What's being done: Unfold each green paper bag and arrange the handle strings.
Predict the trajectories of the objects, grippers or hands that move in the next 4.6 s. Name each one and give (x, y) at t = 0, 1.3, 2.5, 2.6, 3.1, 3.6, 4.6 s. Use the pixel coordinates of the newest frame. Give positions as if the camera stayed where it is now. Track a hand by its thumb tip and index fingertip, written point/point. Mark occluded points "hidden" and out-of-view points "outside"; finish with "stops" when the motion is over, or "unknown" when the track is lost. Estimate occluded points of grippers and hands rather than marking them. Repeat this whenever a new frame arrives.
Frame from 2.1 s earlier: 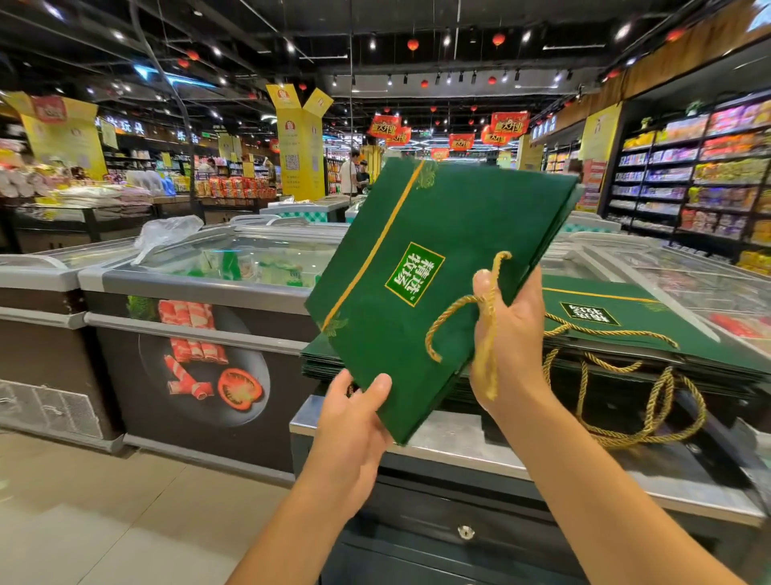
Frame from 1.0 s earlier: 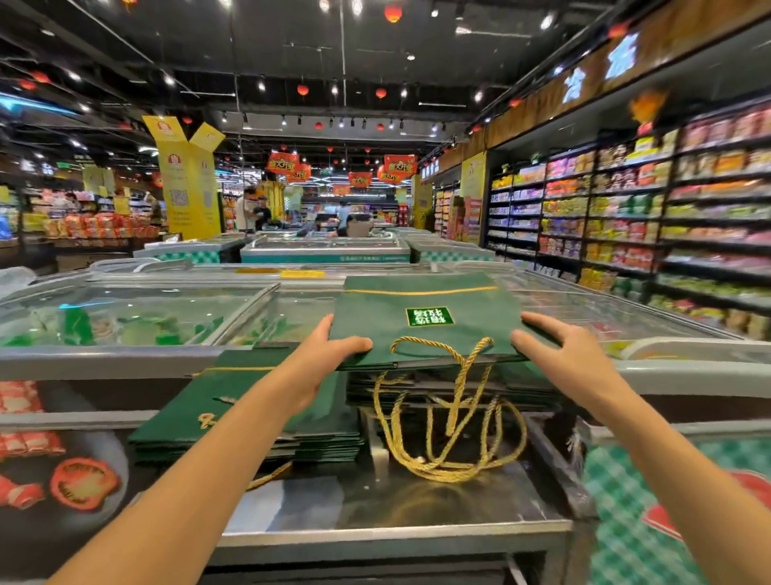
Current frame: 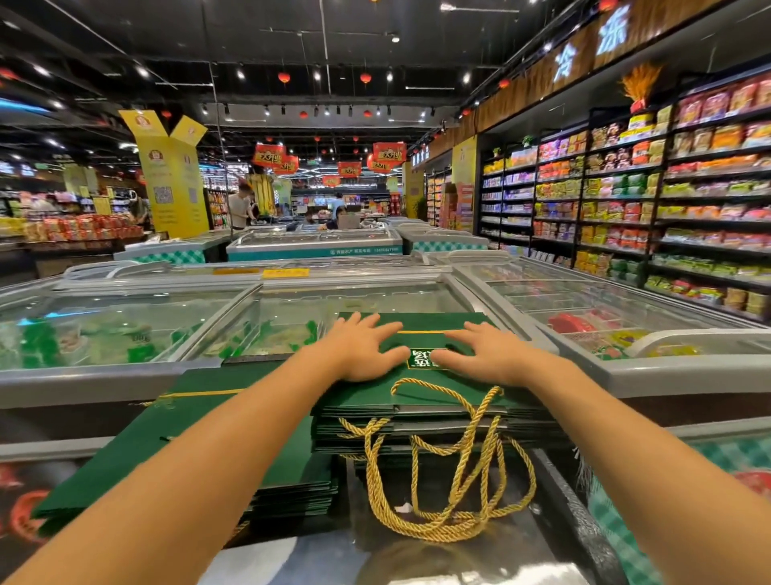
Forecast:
green paper bag with gold rope handles: (199, 428) (199, 428) (146, 532) (146, 534) (174, 530) (188, 532) (171, 540)
left hand: (410, 351)/(401, 324) (170, 450)/(181, 437) outside outside (147, 510)/(163, 491) (191, 517)/(203, 514) (235, 552)/(262, 549)
right hand: (430, 356)/(442, 332) (225, 430)/(225, 409) outside/(268, 545) outside/(274, 549) outside/(278, 564) outside/(284, 565) outside/(285, 564)

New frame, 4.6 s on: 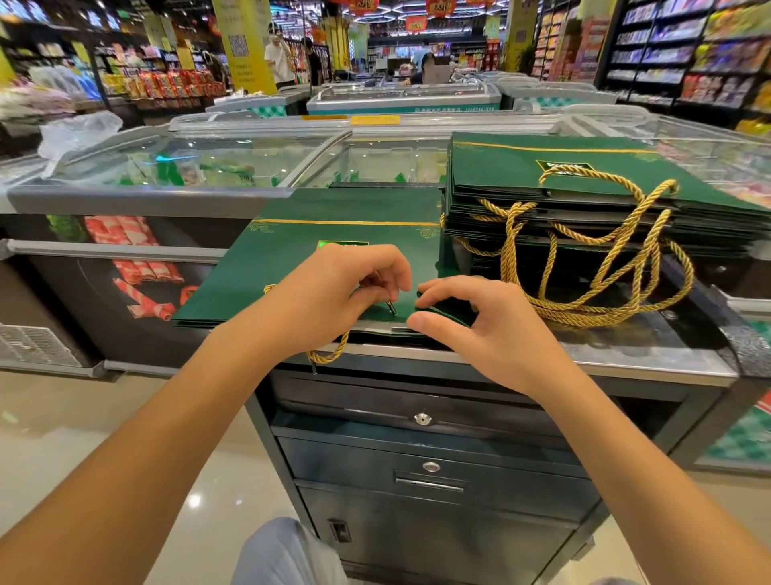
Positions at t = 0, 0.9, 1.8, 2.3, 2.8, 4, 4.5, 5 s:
left hand: (378, 291)/(403, 288) (388, 295)/(408, 255) (403, 282)/(411, 284) (420, 279)/(430, 281) (405, 302)/(416, 277) (330, 199)/(328, 211) (320, 97)/(318, 106) (289, 243)/(289, 215)
right hand: (416, 318)/(417, 309) (421, 305)/(418, 303) (426, 305)/(427, 302) (435, 298)/(434, 300) (452, 316)/(451, 324) (430, 302)/(400, 283) (429, 300)/(397, 281) (429, 303)/(407, 282)

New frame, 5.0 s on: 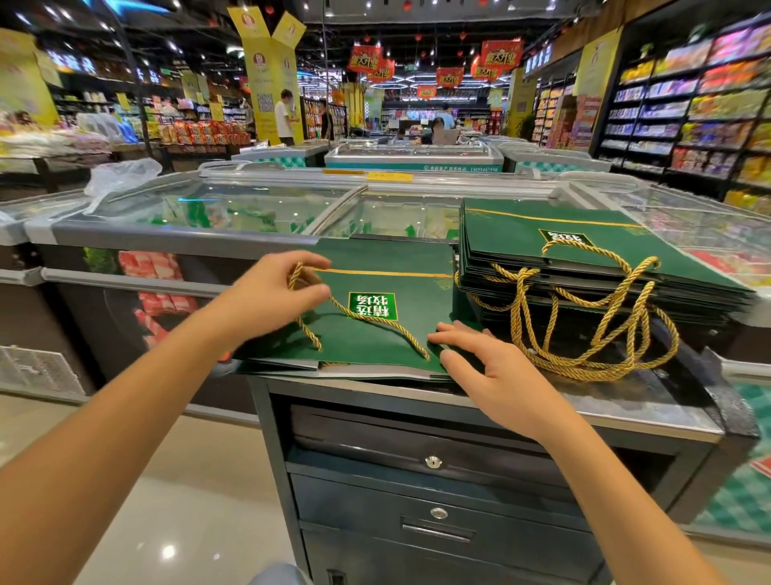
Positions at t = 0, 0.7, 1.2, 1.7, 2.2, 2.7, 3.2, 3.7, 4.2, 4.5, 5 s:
green paper bag with gold rope handles: (370, 306) (353, 288) (402, 182) (370, 194) (318, 284) (362, 317) (359, 320) (368, 328) (366, 322) stops
left hand: (327, 291)/(328, 267) (247, 284)/(268, 276) (353, 305)/(362, 314) (287, 304)/(276, 269) (212, 318)/(222, 288) (289, 314)/(285, 290) (314, 321)/(326, 297) stops
right hand: (446, 351)/(427, 331) (348, 333)/(325, 278) (450, 181)/(431, 177) (411, 223)/(400, 217) (415, 310)/(443, 316) (391, 343)/(389, 320) (350, 344)/(355, 336) (360, 303)/(344, 297) (352, 250)/(347, 252) (350, 195)/(345, 197) (368, 301)/(354, 271)

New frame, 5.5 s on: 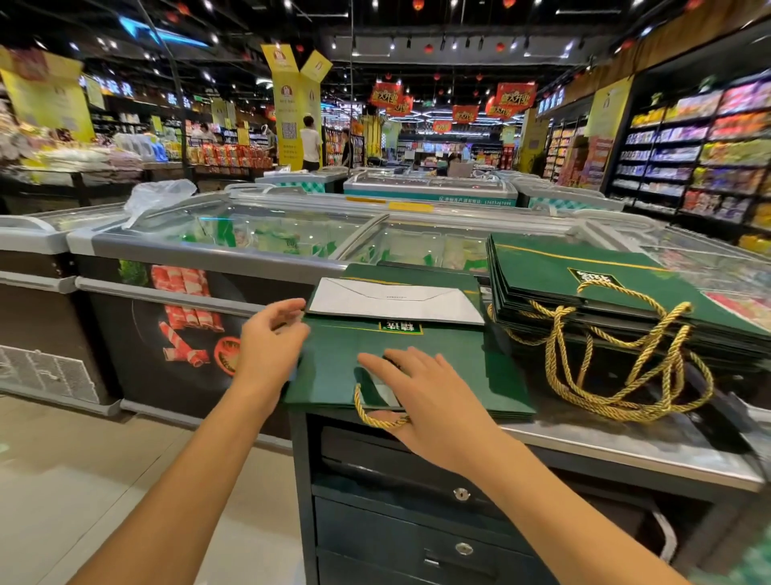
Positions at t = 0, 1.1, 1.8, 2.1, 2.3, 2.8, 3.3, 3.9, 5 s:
green paper bag with gold rope handles: (398, 341) (484, 231) (569, 190) (620, 218) (622, 248) (621, 264) (591, 291) (594, 287) (605, 279)
green paper bag with gold rope handles: (410, 275) (410, 275) (410, 275) (410, 275) (410, 275) (410, 275) (410, 275) (410, 275) (405, 301)
left hand: (304, 329)/(305, 304) (444, 343)/(401, 316) (457, 232)/(450, 193) (548, 239)/(510, 210) (560, 259)/(513, 228) (570, 235)/(550, 210) (578, 290)/(566, 267) (568, 275)/(557, 262) (349, 339)/(356, 318)
right hand: (377, 407)/(363, 349) (566, 237)/(589, 219) (668, 240)/(687, 204) (725, 256)/(736, 232) (719, 285)/(730, 265) (686, 252)/(686, 237) (594, 294)/(600, 273) (596, 286)/(601, 275) (422, 345)/(427, 326)

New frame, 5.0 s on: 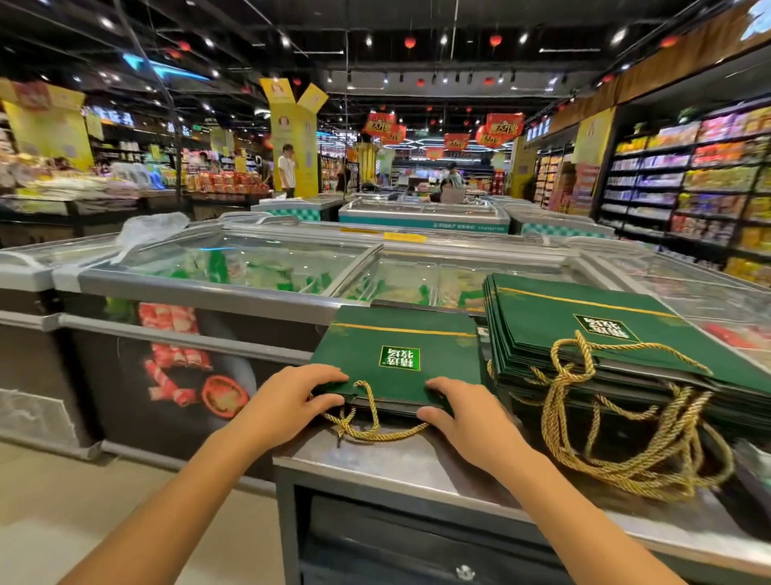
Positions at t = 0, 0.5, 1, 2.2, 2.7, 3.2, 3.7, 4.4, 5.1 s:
green paper bag with gold rope handles: (400, 358) (398, 379) (407, 411) (411, 411) (401, 410) (404, 412) (408, 416) stops
left hand: (341, 398)/(349, 373) (327, 419)/(333, 402) (332, 503)/(332, 458) (405, 395)/(448, 387) (409, 423)/(436, 413) (423, 424)/(436, 409) (455, 517)/(451, 472) (453, 497)/(453, 472) (454, 484)/(459, 474)
right hand: (419, 405)/(424, 381) (437, 436)/(435, 419) (480, 517)/(479, 461) (483, 518)/(477, 468) (453, 483)/(442, 448) (484, 449)/(475, 445) (487, 468)/(495, 449) (489, 465)/(484, 447) (481, 468)/(481, 461)

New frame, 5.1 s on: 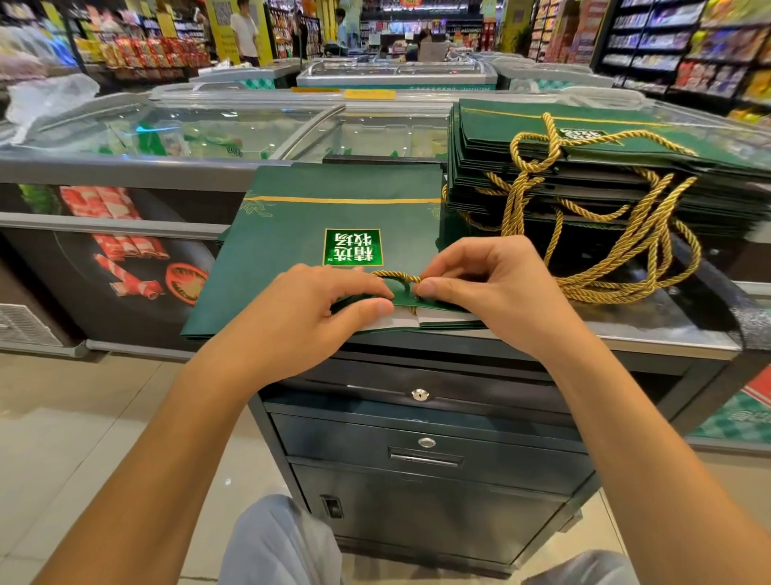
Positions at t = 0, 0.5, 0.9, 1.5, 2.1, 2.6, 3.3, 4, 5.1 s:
green paper bag with gold rope handles: (351, 250) (349, 244) (350, 240) (356, 240) (354, 240) (352, 241) (348, 244) (346, 245) (327, 200)
left hand: (387, 300)/(397, 296) (382, 272)/(388, 287) (418, 311)/(406, 306) (411, 319)/(404, 329) (272, 232)/(291, 224) (299, 256)/(310, 240) (297, 252)/(308, 237) (294, 252)/(308, 238) (211, 172)/(220, 169)
right hand: (421, 287)/(423, 281) (434, 296)/(413, 286) (430, 291)/(413, 279) (441, 292)/(422, 279) (425, 293)/(423, 281) (358, 302)/(341, 272) (329, 211)/(342, 213) (293, 141)/(306, 142) (319, 259)/(297, 173)

